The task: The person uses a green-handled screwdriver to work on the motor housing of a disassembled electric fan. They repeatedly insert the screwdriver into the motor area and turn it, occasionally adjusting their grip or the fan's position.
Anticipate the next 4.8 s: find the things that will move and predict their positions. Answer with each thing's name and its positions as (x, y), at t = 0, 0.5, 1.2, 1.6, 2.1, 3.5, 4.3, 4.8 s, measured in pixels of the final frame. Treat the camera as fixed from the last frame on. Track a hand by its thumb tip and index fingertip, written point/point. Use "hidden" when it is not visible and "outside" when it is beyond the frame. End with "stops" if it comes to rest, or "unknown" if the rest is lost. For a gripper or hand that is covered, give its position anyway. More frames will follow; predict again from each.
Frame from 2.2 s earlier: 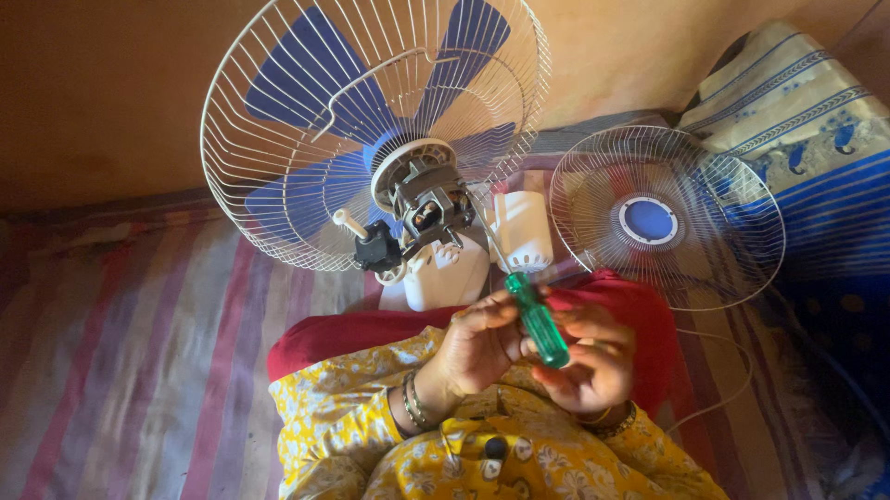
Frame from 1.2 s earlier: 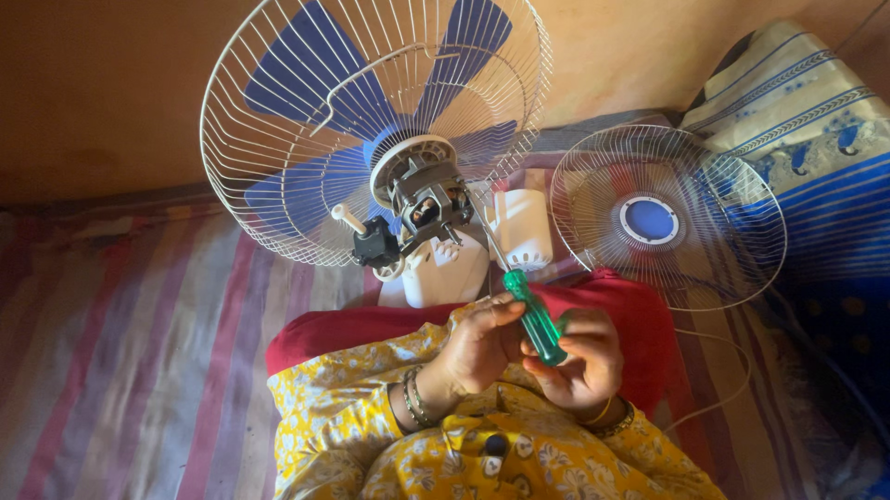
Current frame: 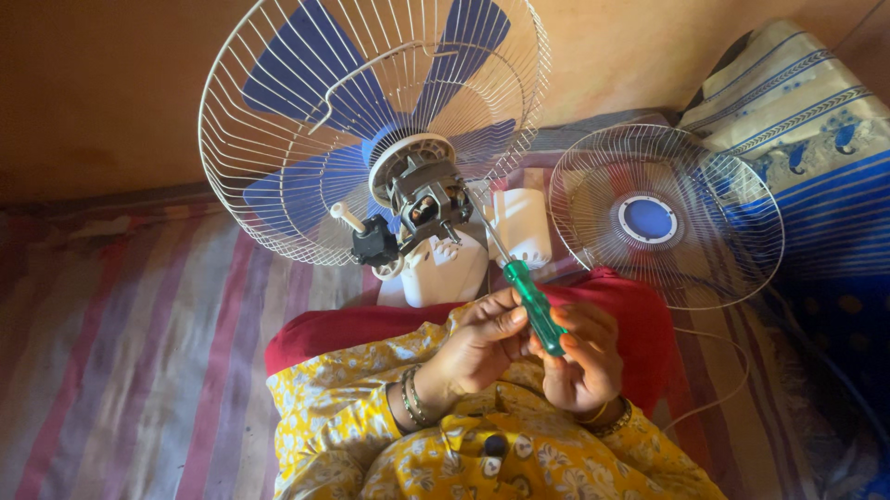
left hand: (518, 312)/(535, 307) (500, 300)/(529, 298) (495, 281)/(503, 287) (519, 278)/(529, 245) (520, 287)/(522, 243) (526, 273)/(523, 255) (524, 285)/(535, 249) (522, 285)/(519, 262)
right hand: (551, 347)/(567, 336) (523, 366)/(528, 363) (538, 351)/(546, 339) (548, 348)/(541, 324) (550, 369)/(532, 330) (532, 325)/(550, 318) (536, 322)/(569, 321) (492, 328)/(514, 329)

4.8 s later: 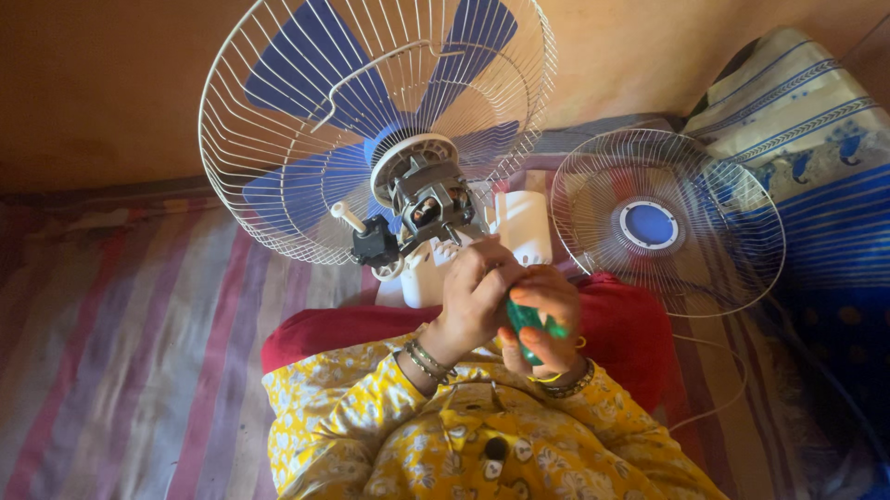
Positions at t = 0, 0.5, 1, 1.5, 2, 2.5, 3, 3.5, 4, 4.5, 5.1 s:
green-handled screwdriver: (512, 289) (518, 283) (519, 290) (508, 288) (524, 276) (518, 288) (529, 277) (512, 283) (502, 281) (500, 273) (509, 272)
left hand: (524, 286)/(522, 262) (519, 292)/(531, 264) (526, 302)/(537, 258) (518, 296)/(522, 262) (496, 268)/(514, 253) (510, 277)/(514, 269) (515, 282)/(522, 256) (519, 273)/(514, 259) (494, 273)/(504, 251) (480, 277)/(504, 244) (490, 279)/(500, 249)
right hand: (493, 326)/(516, 328) (518, 326)/(555, 322) (508, 320)/(531, 309) (494, 314)/(515, 305) (502, 301)/(541, 283) (499, 343)/(537, 308) (532, 308)/(547, 298) (496, 327)/(517, 297) (482, 361)/(504, 308) (481, 367)/(498, 327) (496, 341)/(528, 315)

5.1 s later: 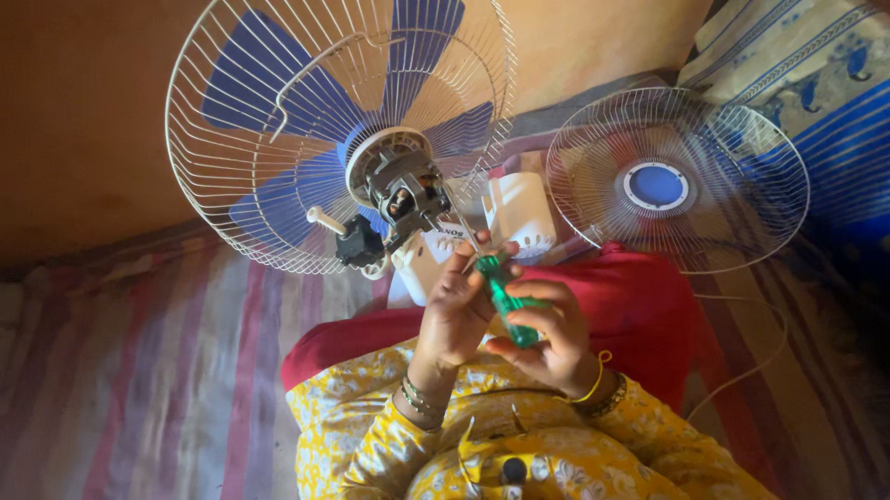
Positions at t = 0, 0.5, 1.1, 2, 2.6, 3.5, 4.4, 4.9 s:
left hand: (470, 279)/(479, 244) (479, 270)/(475, 240) (461, 269)/(478, 230) (482, 269)/(484, 230) (466, 278)/(486, 237) (486, 275)/(489, 242) (489, 277)/(489, 258) (488, 282)/(502, 251)
right hand: (486, 344)/(514, 312) (490, 337)/(491, 312) (505, 356)/(487, 336) (504, 358)/(520, 310) (514, 375)/(511, 330) (510, 358)/(529, 302) (520, 362)/(508, 301) (541, 352)/(512, 306)

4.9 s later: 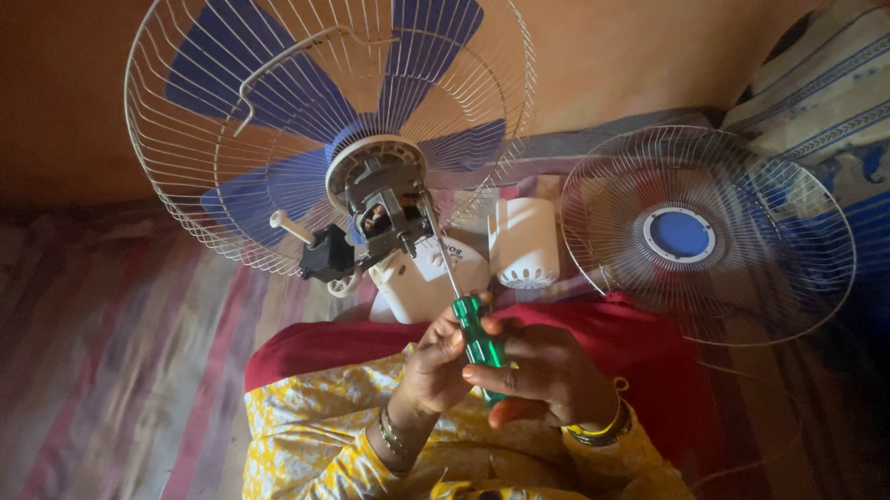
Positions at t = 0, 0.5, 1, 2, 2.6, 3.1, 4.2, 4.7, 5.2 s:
left hand: (461, 332)/(485, 295) (460, 326)/(483, 295) (459, 329)/(470, 296) stops
right hand: (498, 430)/(476, 372) (478, 423)/(467, 372) (482, 422)/(462, 380) (479, 418)/(497, 367) (472, 427)/(470, 371) (477, 428)/(492, 364) (478, 439)/(461, 378) (478, 437)/(464, 375) (477, 433)/(467, 371)

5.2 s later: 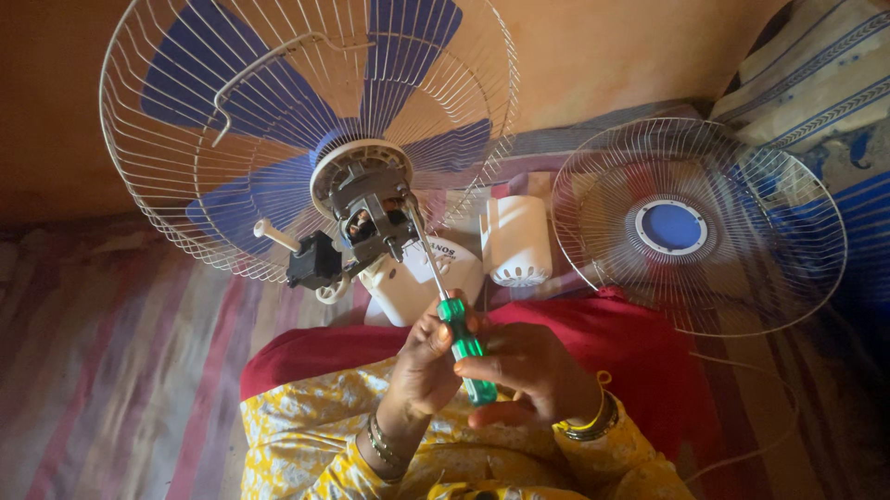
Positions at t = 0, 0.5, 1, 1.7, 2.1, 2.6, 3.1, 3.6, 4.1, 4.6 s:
green-handled screwdriver: (451, 308) (452, 309) (451, 306) (450, 308) (454, 304) (458, 298) (465, 294) stops
left hand: (443, 329)/(461, 297) (444, 332)/(466, 293) (455, 316)/(464, 289) (448, 322)/(466, 287) (446, 323)/(462, 296) (451, 316)/(465, 284) (475, 305)/(465, 282) (460, 307)/(469, 286) (473, 298)/(465, 288) (462, 300)/(464, 289)
right hand: (469, 432)/(457, 371) (478, 437)/(466, 379) (469, 393)/(458, 366) (464, 418)/(452, 377) (474, 415)/(457, 387) (495, 380)/(475, 377) (472, 370)/(470, 363) (511, 372)/(485, 352) (477, 379)/(472, 356) (477, 372)/(471, 336)

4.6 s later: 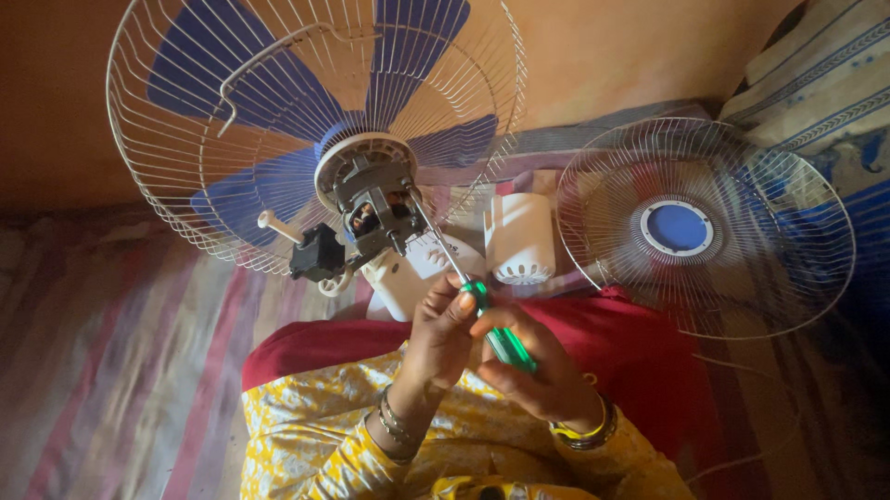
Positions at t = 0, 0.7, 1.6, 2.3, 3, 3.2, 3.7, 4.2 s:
left hand: (467, 297)/(470, 286) (467, 290)/(475, 276) (484, 293)/(476, 285) (474, 291)/(481, 277) (466, 288)/(484, 271) (480, 290)/(486, 281) (466, 286)/(481, 261) (470, 285)/(474, 268)
right hand: (482, 368)/(477, 332) (503, 349)/(476, 320) (474, 372)/(473, 338) (494, 359)/(476, 331) (511, 339)/(482, 313) (474, 363)/(476, 315) (513, 320)/(492, 318) (470, 363)/(471, 339)

